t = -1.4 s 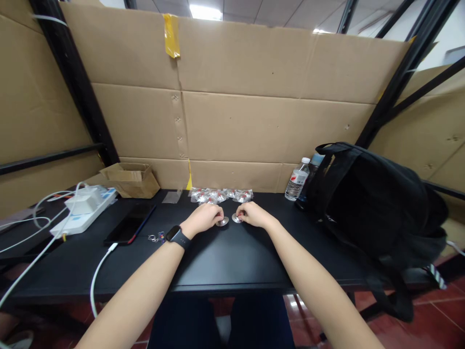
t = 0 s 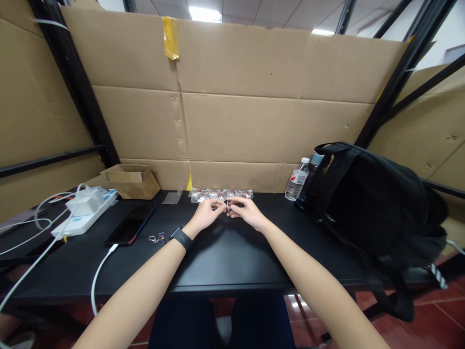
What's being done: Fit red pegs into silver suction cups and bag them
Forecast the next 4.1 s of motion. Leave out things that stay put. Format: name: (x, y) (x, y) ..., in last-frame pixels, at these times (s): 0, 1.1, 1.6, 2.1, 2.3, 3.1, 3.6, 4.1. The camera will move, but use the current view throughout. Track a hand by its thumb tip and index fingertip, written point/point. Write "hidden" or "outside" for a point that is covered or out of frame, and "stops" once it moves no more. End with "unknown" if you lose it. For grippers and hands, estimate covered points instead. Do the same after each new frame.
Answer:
silver suction cup with red peg: (225, 207) (237, 203) (236, 202) (242, 198) (246, 199) (245, 211) (243, 208) (239, 206)
silver suction cup with red peg: (230, 207) (242, 202) (242, 201) (247, 199) (250, 199) (247, 211) (246, 208) (241, 206)
small clear plastic bag: (172, 197) hidden hidden (213, 193) (232, 210) (233, 212) (233, 214) (235, 216)
left hand: (227, 207)/(227, 209) (180, 195)/(175, 188) (185, 201)/(179, 196) (212, 207)/(217, 200) (226, 227)/(236, 217) (231, 231)/(240, 227) (230, 234)/(240, 229) (231, 229)/(236, 229)
right hand: (230, 207)/(226, 199) (235, 208)/(234, 196) (236, 209)/(235, 197) (239, 204)/(239, 193) (241, 205)/(241, 194) (242, 223)/(244, 216) (240, 219)/(243, 210) (236, 212)/(240, 208)

